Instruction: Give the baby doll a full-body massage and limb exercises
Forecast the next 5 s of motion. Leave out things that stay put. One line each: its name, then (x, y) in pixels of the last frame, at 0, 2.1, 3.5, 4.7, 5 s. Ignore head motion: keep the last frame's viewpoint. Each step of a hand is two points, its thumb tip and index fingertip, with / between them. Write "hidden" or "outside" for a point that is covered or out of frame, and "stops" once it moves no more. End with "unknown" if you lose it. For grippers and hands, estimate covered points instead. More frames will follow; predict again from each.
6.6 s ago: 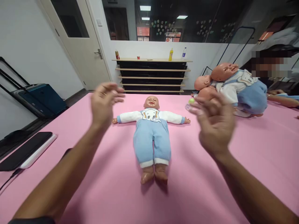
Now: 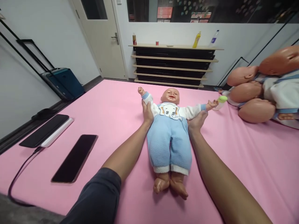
left hand: (150, 102)/(146, 96) (140, 106)/(131, 102) (146, 178)/(142, 162) (143, 110)/(142, 103) (155, 108)/(154, 96)

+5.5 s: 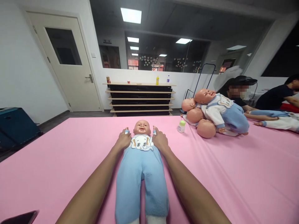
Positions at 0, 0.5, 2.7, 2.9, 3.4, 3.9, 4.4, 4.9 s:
baby doll in blue and white overalls: (142, 163) (142, 161) (139, 164) (140, 162) (141, 165) (143, 183) (142, 175) (142, 178)
right hand: (156, 136)/(156, 127) (157, 133)/(161, 126) (158, 128)/(159, 128) (164, 126)/(166, 127) (165, 165)/(169, 163) (176, 177)/(177, 172) (162, 129)/(162, 128) (155, 137)/(155, 136)

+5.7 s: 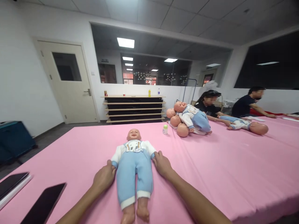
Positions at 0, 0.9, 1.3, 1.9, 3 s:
baby doll in blue and white overalls: (135, 162) (136, 164) (135, 169) (135, 162) (134, 163)
left hand: (115, 165)/(112, 167) (124, 133)/(121, 135) (126, 137)/(123, 138) (111, 152)/(108, 155) (134, 202)/(124, 184)
right hand: (154, 158)/(155, 156) (153, 132)/(153, 129) (146, 137)/(147, 137) (155, 147)/(157, 144) (140, 198)/(148, 177)

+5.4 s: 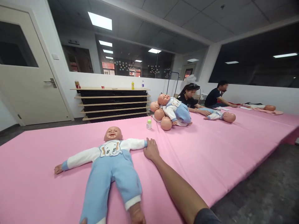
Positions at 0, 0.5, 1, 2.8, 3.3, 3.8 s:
right hand: (147, 148)/(148, 139) (145, 141)/(145, 138) (106, 147)/(109, 142) (103, 149)/(105, 144) unknown

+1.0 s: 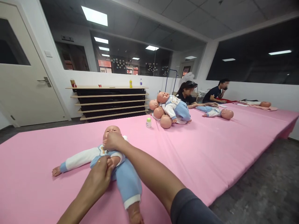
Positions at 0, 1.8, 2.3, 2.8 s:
left hand: (112, 164)/(111, 164) (117, 171)/(117, 175) unknown

